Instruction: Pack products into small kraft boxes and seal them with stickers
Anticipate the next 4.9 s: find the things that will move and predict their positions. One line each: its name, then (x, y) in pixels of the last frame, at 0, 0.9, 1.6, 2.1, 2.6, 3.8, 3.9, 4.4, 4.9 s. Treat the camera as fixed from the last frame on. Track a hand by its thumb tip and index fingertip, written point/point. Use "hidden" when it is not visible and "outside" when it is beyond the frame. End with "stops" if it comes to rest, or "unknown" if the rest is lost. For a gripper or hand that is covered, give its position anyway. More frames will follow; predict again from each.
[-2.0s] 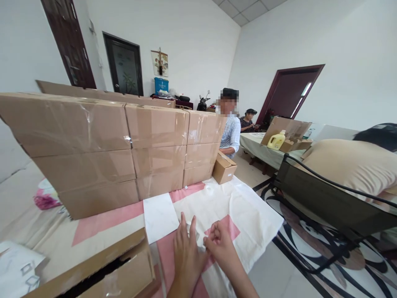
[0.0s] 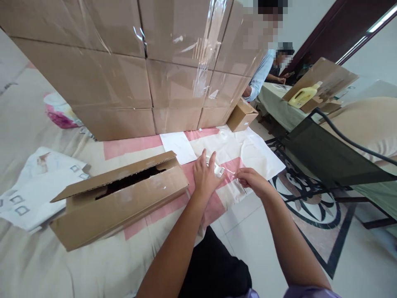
small kraft box: (121, 200) (121, 200) (121, 200) (135, 192) (120, 188) (128, 176) (127, 177) (130, 176) (98, 180)
white sticker sheet: (178, 147) (178, 147) (178, 147) (178, 147) (178, 147) (178, 147) (178, 147) (173, 145) (182, 136)
strip of clear tape: (230, 172) (236, 177) (200, 224) (165, 206) (116, 179) (132, 160) (132, 161) hidden hidden
left hand: (221, 171)/(214, 153) (221, 180)/(219, 162) unknown
right hand: (232, 177)/(242, 179) (238, 177)/(244, 186) (203, 225)/(204, 227) (166, 184)/(156, 158) (157, 187)/(144, 174) (156, 182)/(151, 158) (156, 183)/(151, 159) (176, 148)/(186, 135) (188, 135)/(196, 124)

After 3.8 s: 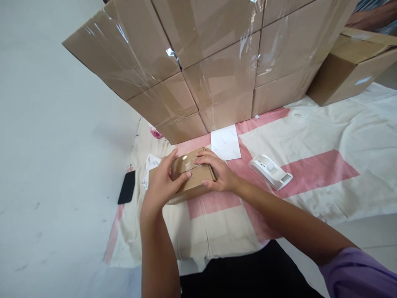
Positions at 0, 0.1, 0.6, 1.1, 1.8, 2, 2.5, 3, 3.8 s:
small kraft box: (185, 175) (185, 176) (187, 175) (167, 179) stops
white sticker sheet: (225, 143) (225, 143) (224, 142) (228, 137) (211, 136) (213, 132) (235, 140) (246, 136) (255, 131)
left hand: (190, 170)/(178, 149) (188, 166)/(181, 151) (190, 166)/(183, 152) (220, 154)/(222, 132) (197, 127)/(182, 118) (202, 133)/(177, 111) (221, 145)/(220, 134) (219, 146)/(227, 141) (219, 142)/(223, 151)
right hand: (201, 185)/(195, 164) (201, 186)/(195, 165) (227, 145)/(237, 130) (234, 133)/(244, 116) (234, 135)/(212, 136) (233, 135)/(228, 123) (228, 140)/(236, 132) (229, 144)/(237, 139) (233, 145)/(238, 139)

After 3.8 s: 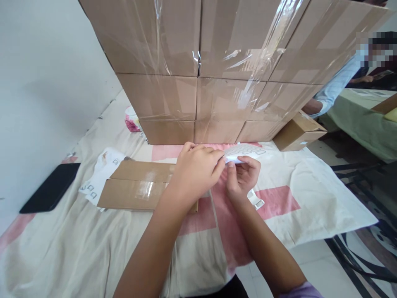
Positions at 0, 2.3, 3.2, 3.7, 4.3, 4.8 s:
white sticker sheet: (236, 155) hidden hidden (216, 146) (221, 143) (221, 154)

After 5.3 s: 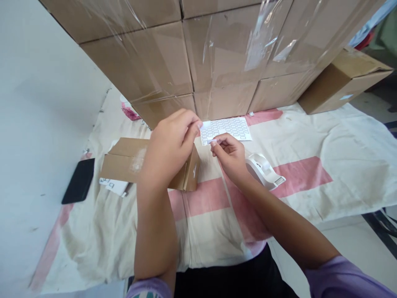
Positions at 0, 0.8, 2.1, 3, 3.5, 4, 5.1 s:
small kraft box: (140, 164) (140, 164) (140, 164) (156, 165) (157, 162) (156, 161) (196, 183)
white sticker sheet: (226, 130) (220, 134) (216, 135) stops
small white sticker: hidden hidden (204, 149) (199, 165) (196, 168) hidden hidden
left hand: (198, 125)/(201, 135) (180, 127)/(185, 137) (194, 143)/(196, 145) (190, 137)/(180, 142) (192, 135)/(182, 144) (192, 135)/(183, 143) (165, 145)/(166, 155)
right hand: (211, 141)/(214, 144) (211, 148)/(213, 144) (204, 150)/(200, 142) (199, 164)/(200, 167) (198, 170)/(198, 173) (189, 193)/(192, 148) (221, 193)/(226, 149)

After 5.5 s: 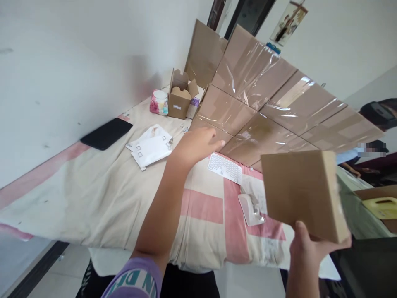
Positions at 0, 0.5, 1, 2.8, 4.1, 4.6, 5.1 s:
small kraft box: (303, 195) (268, 188) (267, 182) stops
small kraft box: (181, 97) (181, 97) (181, 97) (210, 251) (206, 288) (195, 283) (207, 246)
white sticker sheet: (225, 168) (225, 168) (223, 170) (210, 168) stops
pink and teal wipes pack: (159, 103) (159, 103) (159, 103) hidden (246, 285) (230, 282) (230, 282)
left hand: (224, 141)/(216, 144) (215, 136)/(208, 140) (226, 184)/(226, 172) unknown
right hand: (293, 219)/(342, 225) (271, 212)/(296, 198) (279, 201)/(304, 197) outside outside/(268, 290) outside/(269, 267) (265, 295)/(248, 279)

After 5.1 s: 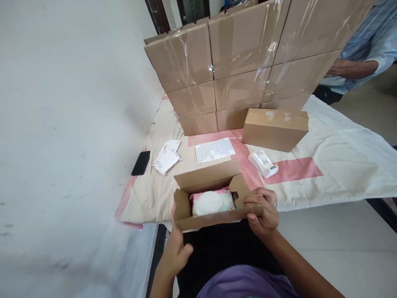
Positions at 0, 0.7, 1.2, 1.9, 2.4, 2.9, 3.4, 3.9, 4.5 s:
small kraft box: (214, 200) (215, 183) (214, 180) (209, 170) stops
strip of clear tape: hidden hidden hidden hidden hidden (275, 171) (273, 178) (239, 205) (223, 156)
left hand: (187, 242)/(178, 206) (191, 188)/(183, 172) (216, 195)/(208, 176) (281, 174)/(280, 151) (278, 169)/(268, 150) (276, 168)/(270, 151) (267, 178)/(274, 175) (239, 201)/(244, 202) (225, 160)/(223, 161)
right hand: (250, 214)/(244, 210) (239, 178)/(239, 159) (244, 175)/(235, 171) (271, 162)/(275, 167) (272, 166)/(278, 172) (273, 171)/(282, 178) (277, 176)/(278, 182) (244, 175)/(254, 150) (231, 162)/(236, 140)

